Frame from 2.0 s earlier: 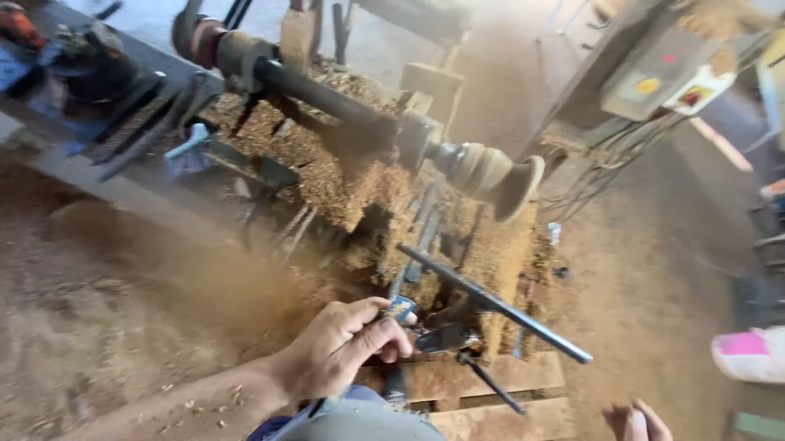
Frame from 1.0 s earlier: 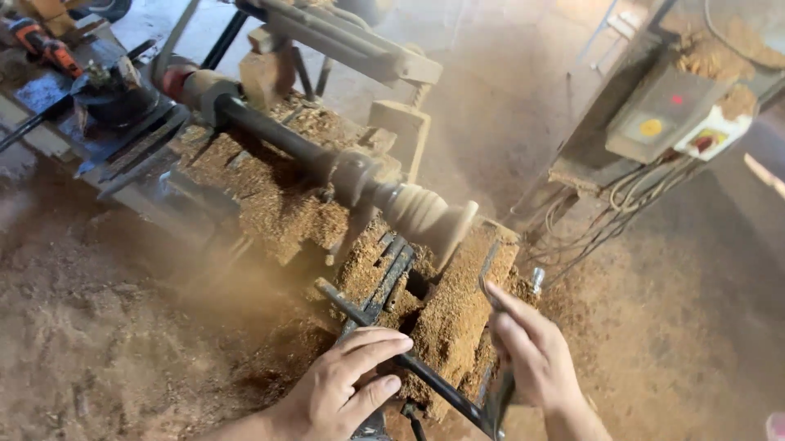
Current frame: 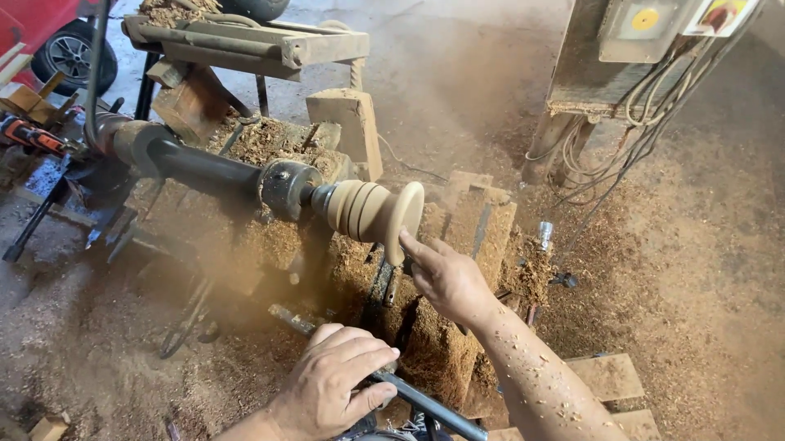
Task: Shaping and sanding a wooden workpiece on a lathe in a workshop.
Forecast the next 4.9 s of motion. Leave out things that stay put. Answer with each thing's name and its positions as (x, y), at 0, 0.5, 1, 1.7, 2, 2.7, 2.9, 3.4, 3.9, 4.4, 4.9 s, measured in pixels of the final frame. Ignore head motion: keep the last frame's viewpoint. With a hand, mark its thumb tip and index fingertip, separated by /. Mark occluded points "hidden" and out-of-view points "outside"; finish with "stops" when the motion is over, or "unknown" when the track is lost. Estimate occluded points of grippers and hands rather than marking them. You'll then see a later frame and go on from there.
blue-backed sandpaper strip: (410, 260) (403, 269) (393, 290) (395, 280) (396, 280) (404, 272) (420, 298) (404, 290) (434, 307) outside (651, 418)
left hand: (396, 388)/(398, 354) (407, 390)/(399, 344) (406, 389)/(394, 350) (401, 387)/(382, 356) (403, 387)/(380, 360) (404, 391)/(379, 362) (405, 391)/(382, 360) (402, 391)/(375, 365) (396, 350)/(369, 357) (379, 350)/(355, 371) (385, 343)/(373, 384)
right hand: (419, 271)/(403, 232) (413, 275)/(403, 238) (390, 301)/(392, 269) (393, 291)/(409, 252) (396, 290)/(407, 248) (409, 275)/(397, 237) (413, 283)/(404, 236) (397, 296)/(406, 249) (436, 329)/(440, 293) (545, 439)/(551, 405) (647, 429)/(651, 427)

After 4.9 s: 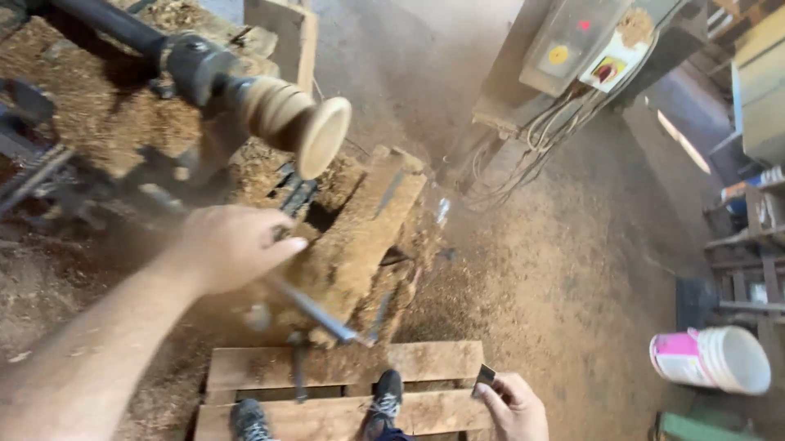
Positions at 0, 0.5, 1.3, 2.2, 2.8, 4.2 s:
blue-backed sandpaper strip: (485, 381) (423, 314) (384, 228) (321, 192) (317, 188) (323, 172)
left hand: (296, 235)/(272, 268) (389, 282)/(369, 259) (374, 243)/(357, 256) (317, 214)/(309, 231) (309, 198)/(307, 212) (317, 180)/(314, 202)
right hand: (479, 389)/(482, 388) (454, 323)/(447, 314) (406, 223)/(405, 219) (331, 169)/(330, 174) (334, 171)/(335, 172) (348, 159)/(353, 162)

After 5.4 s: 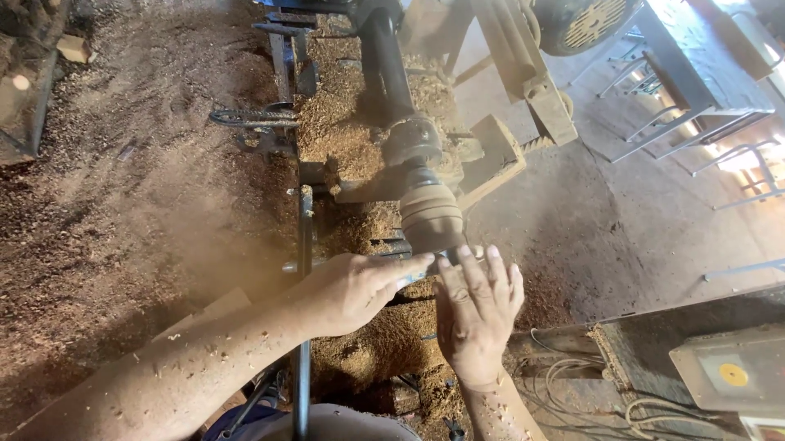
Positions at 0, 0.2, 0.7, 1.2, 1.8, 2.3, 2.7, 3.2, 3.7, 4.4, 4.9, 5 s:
blue-backed sandpaper strip: (415, 276) (414, 275) (390, 282) (422, 268) (412, 270) (465, 302) (485, 276) (448, 272) (433, 269) (426, 256) (424, 264) (423, 266)
left hand: (397, 283)/(430, 255) (396, 284)/(427, 255) (394, 275)/(423, 249) (392, 286)/(429, 260) (393, 278)/(424, 249) (400, 322)/(454, 308) (431, 313)/(446, 282) (437, 273)/(434, 267) (433, 262)/(424, 261) (424, 253)/(417, 249) (424, 262)/(412, 255) (424, 263)/(413, 258)
right hand: (433, 281)/(444, 263) (426, 284)/(444, 258) (422, 287)/(437, 251) (411, 297)/(441, 267) (419, 282)/(441, 250) (477, 311)/(463, 299) (497, 282)/(500, 275) (451, 289)/(457, 283) (436, 286)/(430, 299) (430, 278)/(423, 284) (428, 283)/(426, 299) (428, 286)/(425, 298)

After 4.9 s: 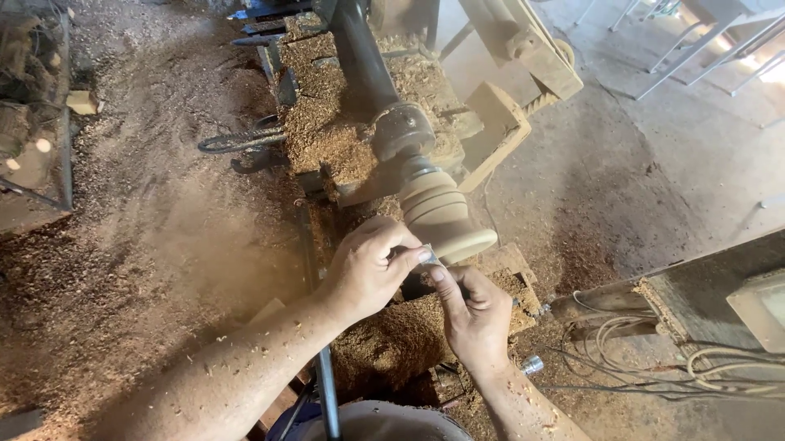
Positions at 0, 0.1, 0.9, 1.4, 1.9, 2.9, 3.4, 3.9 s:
blue-backed sandpaper strip: (428, 257) (428, 260) (427, 251) (427, 257) (436, 262) (429, 266) (435, 266) (417, 309)
left hand: (427, 256)/(414, 251) (428, 256)/(414, 254) (423, 244)/(413, 244) (424, 252)/(406, 251) (431, 260)/(411, 268) (420, 257)/(405, 261) (423, 262)/(404, 265) (410, 294)/(394, 299)
right hand: (437, 276)/(438, 292) (437, 279)/(438, 290) (430, 274)/(430, 285) (434, 276)/(438, 286) (442, 275)/(442, 277) (435, 282)/(439, 283) (437, 273)/(440, 276) (410, 334)/(428, 298)

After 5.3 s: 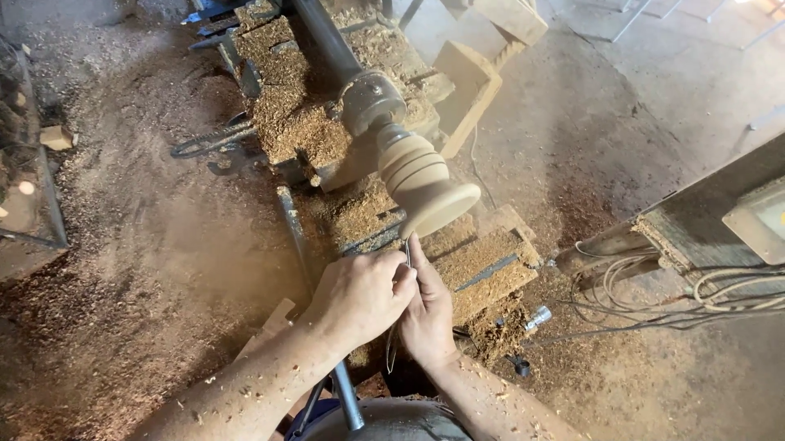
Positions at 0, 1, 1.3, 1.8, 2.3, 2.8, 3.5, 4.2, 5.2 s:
blue-backed sandpaper strip: (406, 260) (405, 263) (402, 274) (440, 236) (415, 198) stops
left hand: (411, 269)/(400, 276) (404, 270)/(399, 272) (393, 274)/(390, 284) (425, 262)/(419, 241) (402, 209)/(407, 198) (397, 210)/(415, 202) (405, 209)/(413, 201) (406, 199)/(419, 189) (405, 206)/(417, 187)
right hand: (399, 275)/(413, 234) (386, 309)/(417, 253) (396, 327)/(434, 258) (451, 251)/(439, 234) (435, 195)/(420, 191) (428, 184)/(410, 190) (442, 203)/(407, 186) (493, 219)/(467, 219) (448, 344)/(446, 352)

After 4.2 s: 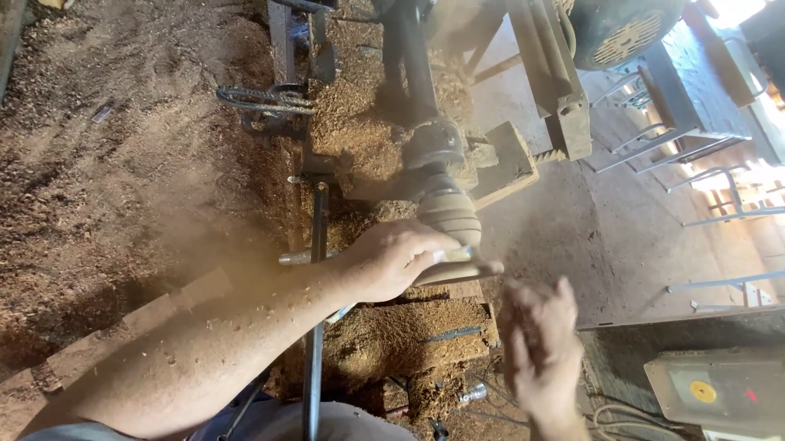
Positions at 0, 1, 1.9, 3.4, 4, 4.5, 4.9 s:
blue-backed sandpaper strip: (449, 256) (449, 256) (452, 258) (484, 319) (476, 316) (483, 322) (480, 288)
left hand: (445, 257)/(458, 253) (437, 261)/(457, 250) (438, 262)/(454, 255) (474, 336)/(481, 317) (461, 323)/(482, 299) (468, 324)/(483, 309) (463, 295)/(485, 284)
right hand: (519, 313)/(502, 305) (411, 403)/(405, 410) (396, 413)/(396, 391) (498, 330)/(473, 321) (477, 331)/(455, 326) (480, 332)/(456, 320) (479, 297)/(476, 293)

